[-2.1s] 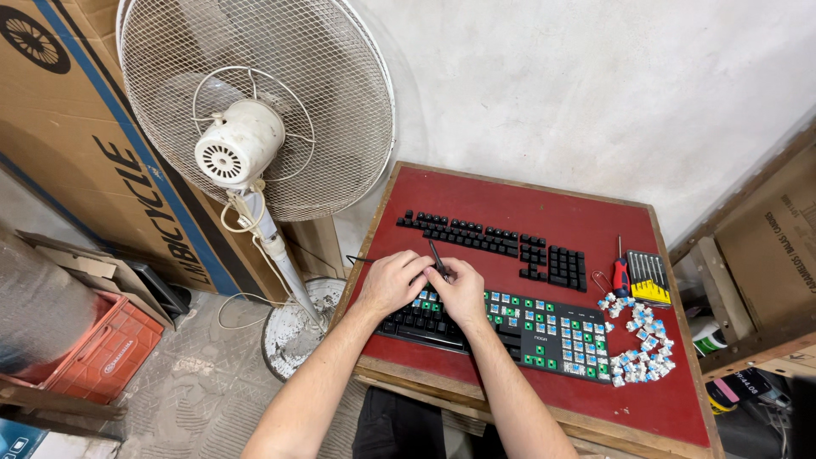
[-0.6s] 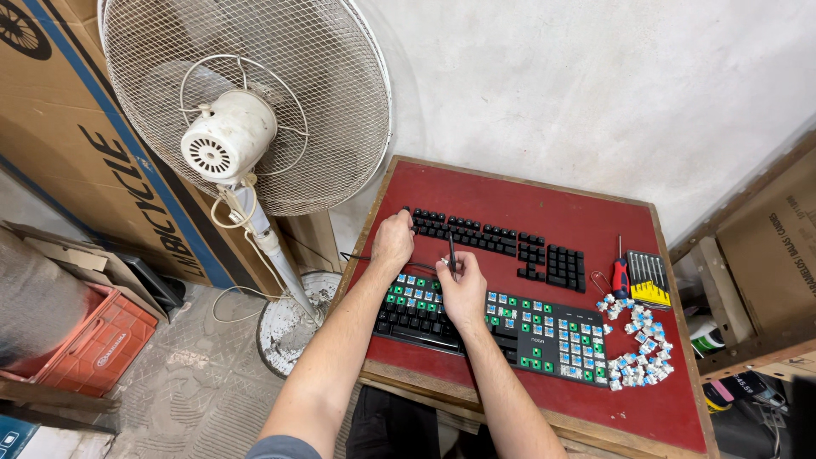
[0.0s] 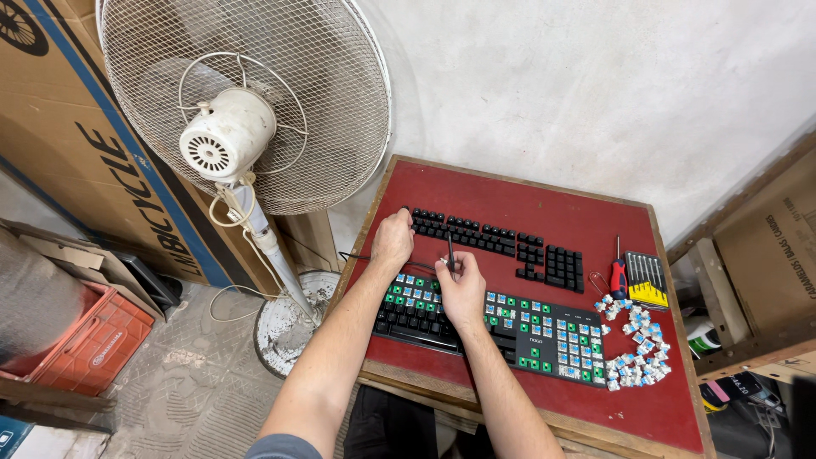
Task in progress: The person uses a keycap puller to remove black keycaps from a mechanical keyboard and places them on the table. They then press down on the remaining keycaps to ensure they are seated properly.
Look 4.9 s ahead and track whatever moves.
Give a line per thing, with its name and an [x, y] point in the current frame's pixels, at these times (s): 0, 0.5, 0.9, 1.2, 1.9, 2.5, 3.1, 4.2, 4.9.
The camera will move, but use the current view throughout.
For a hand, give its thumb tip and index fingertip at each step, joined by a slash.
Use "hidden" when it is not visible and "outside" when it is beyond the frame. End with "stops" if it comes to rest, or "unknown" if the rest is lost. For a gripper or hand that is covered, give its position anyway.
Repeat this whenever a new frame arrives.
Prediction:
black wire keycap puller: [450, 252] [448, 255] [464, 268] [542, 295] [559, 282] [454, 263] [453, 271] [453, 258] [518, 267]
black keycap: hidden hidden hidden hidden hidden hidden hidden [416, 276] [467, 273]
blue and white key switch: hidden hidden hidden hidden hidden hidden hidden [424, 278] [472, 273]
left hand: [411, 231]/[409, 226] [420, 267]/[410, 268] [418, 267]/[407, 271] [417, 267]/[406, 271] [415, 261]/[402, 271] [399, 246]/[401, 265] [390, 239]/[400, 260] [395, 247]/[397, 258] [456, 309]/[447, 301]
right hand: [438, 265]/[446, 260] [438, 268]/[446, 262] [458, 279]/[462, 276] [539, 305]/[543, 299] [556, 293]/[538, 296] [435, 274]/[438, 273] [437, 278]/[435, 276] [433, 259]/[432, 261] [510, 260]/[500, 265]

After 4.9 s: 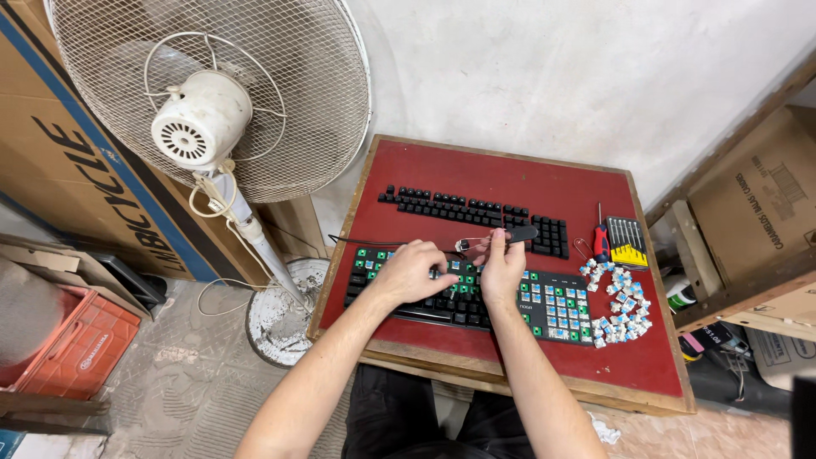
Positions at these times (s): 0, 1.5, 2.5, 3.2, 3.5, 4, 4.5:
black wire keycap puller: [510, 236] [507, 238] [505, 236] [501, 233] [505, 234] [475, 235] [604, 271]
black keycap: [460, 245] [458, 252] [445, 256] [441, 265] [445, 261] [447, 252] hidden
blue and white key switch: [465, 245] [462, 250] [455, 254] [450, 263] [454, 260] [456, 248] [587, 280]
left hand: [453, 280]/[443, 274] [456, 290]/[457, 291] [448, 262]/[448, 251] [448, 271]/[452, 257] [453, 267]/[455, 253] [457, 255]/[456, 247] [474, 291]/[466, 285]
right hand: [501, 230]/[492, 235] [495, 232]/[487, 239] [491, 231]/[484, 238] [489, 232]/[480, 240] [491, 232]/[484, 238] [459, 245]/[461, 245] [586, 283]/[600, 288]

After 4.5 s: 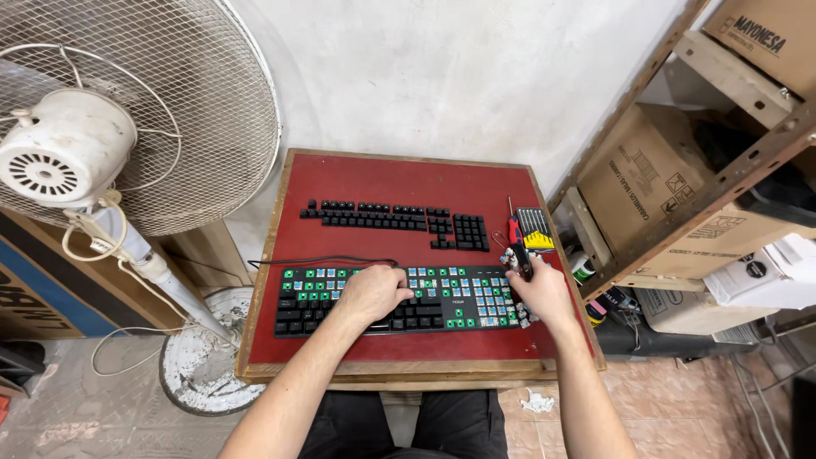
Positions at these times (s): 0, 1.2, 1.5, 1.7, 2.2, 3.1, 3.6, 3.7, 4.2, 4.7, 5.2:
black wire keycap puller: [522, 260] [412, 242] [410, 244] [409, 244] [409, 246] [407, 246] [388, 239] [376, 242] [278, 252] [262, 258] [272, 266]
black keycap: hidden [351, 250] [319, 240] [320, 244] [315, 228] [314, 223] stops
left hand: [409, 296]/[401, 292] [352, 255]/[356, 243] [318, 247]/[325, 236] [320, 250]/[319, 235] [309, 238]/[311, 231] [315, 227]/[309, 224] [400, 237]/[402, 236] [380, 231]/[385, 225] [276, 222]/[293, 230] [253, 233]/[267, 251] [270, 244]/[279, 265]
right hand: [508, 273]/[520, 275] [399, 256]/[398, 251] [398, 259]/[396, 254] [397, 260]/[396, 256] [397, 261]/[395, 256] [394, 260]/[392, 256] [386, 260]/[387, 257] [394, 252]/[390, 247] [391, 250]/[389, 255] stops

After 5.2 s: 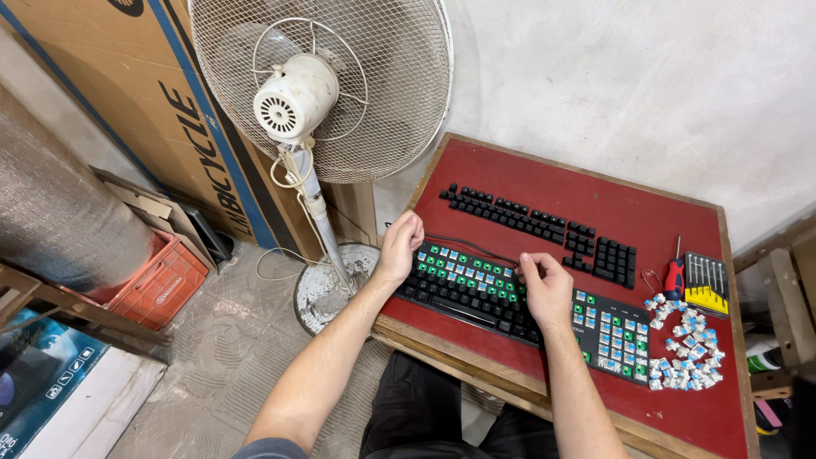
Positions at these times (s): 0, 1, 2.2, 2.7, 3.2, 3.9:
black wire keycap puller: [411, 236] [470, 225] [499, 248] [504, 252] [475, 223] [441, 203]
left hand: [415, 215]/[417, 236] [447, 191]/[470, 211] [522, 257]/[523, 251] [529, 260]/[529, 255] [490, 231]/[490, 223] [441, 209]/[438, 203]
right hand: [525, 256]/[518, 261] [498, 270]/[502, 264] [520, 263]/[517, 263] [526, 264]/[525, 270] [530, 261]/[526, 261] [524, 266]/[522, 265]

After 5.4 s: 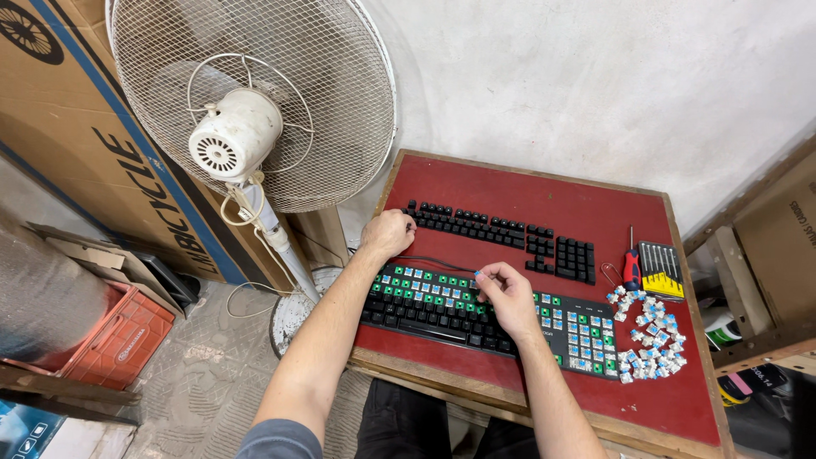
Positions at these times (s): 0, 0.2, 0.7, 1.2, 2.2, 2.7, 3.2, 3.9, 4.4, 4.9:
black wire keycap puller: [409, 227] [413, 230] [446, 259] [447, 260] [447, 260] [447, 258] [446, 258] [510, 285] [537, 289] [569, 297]
blue and white key switch: [479, 274] [481, 275] [515, 261] [525, 249] [524, 249] [546, 273] [624, 316] hidden hidden hidden
left hand: [413, 232]/[414, 230] [417, 235]/[415, 235] [451, 261]/[444, 261] [453, 262]/[443, 263] [452, 261]/[443, 264] [453, 261]/[444, 263] [454, 259]/[444, 262] [527, 257]/[535, 257] [541, 273]/[552, 271] [499, 287]/[497, 277]
right hand: [480, 277]/[478, 276] [481, 277]/[479, 277] [515, 262]/[515, 259] [524, 250]/[524, 251] [523, 251]/[523, 253] [544, 279]/[551, 273] [627, 325]/[637, 319] [498, 298]/[504, 291] [524, 295]/[544, 302] [555, 297]/[556, 299]

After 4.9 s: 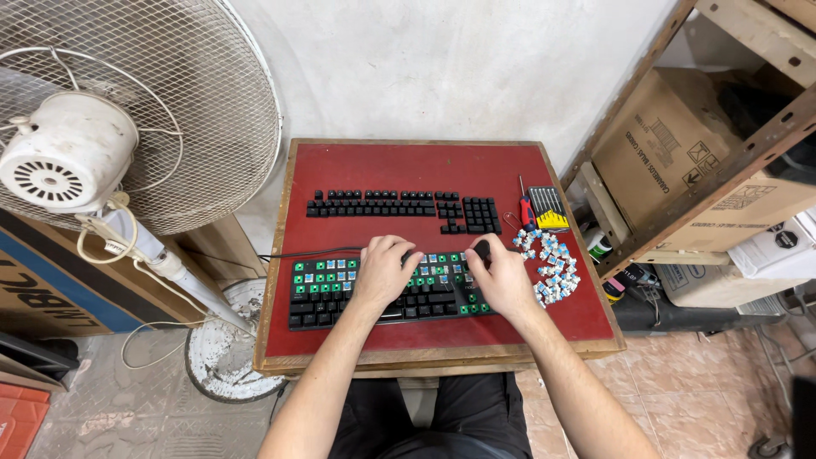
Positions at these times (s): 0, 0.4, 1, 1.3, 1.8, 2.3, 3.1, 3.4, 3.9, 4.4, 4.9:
black wire keycap puller: [482, 251] [471, 261] [455, 276] [451, 273] [437, 276] [473, 254] [474, 258] [478, 260] [472, 261] [479, 260] [492, 255]
black keycap: hidden hidden hidden hidden hidden [427, 263] [421, 263] [422, 265] [416, 260] [416, 258] [413, 243]
left hand: [420, 257]/[416, 249] [421, 262]/[415, 255] [419, 264]/[415, 257] [420, 265]/[415, 256] [420, 266]/[415, 256] [431, 281]/[430, 248] [418, 272]/[423, 257] [426, 271]/[430, 257] [419, 266]/[427, 256] [414, 266]/[422, 248] [415, 250]/[416, 239]
right hand: [471, 254]/[472, 256] [457, 263]/[458, 264] [442, 276]/[448, 279] [441, 272]/[447, 278] [430, 278]/[437, 280] [457, 248]/[454, 255] [460, 246]/[455, 252] [457, 248]/[455, 254] [460, 247]/[449, 254] [463, 247]/[453, 251] [480, 244]/[473, 245]

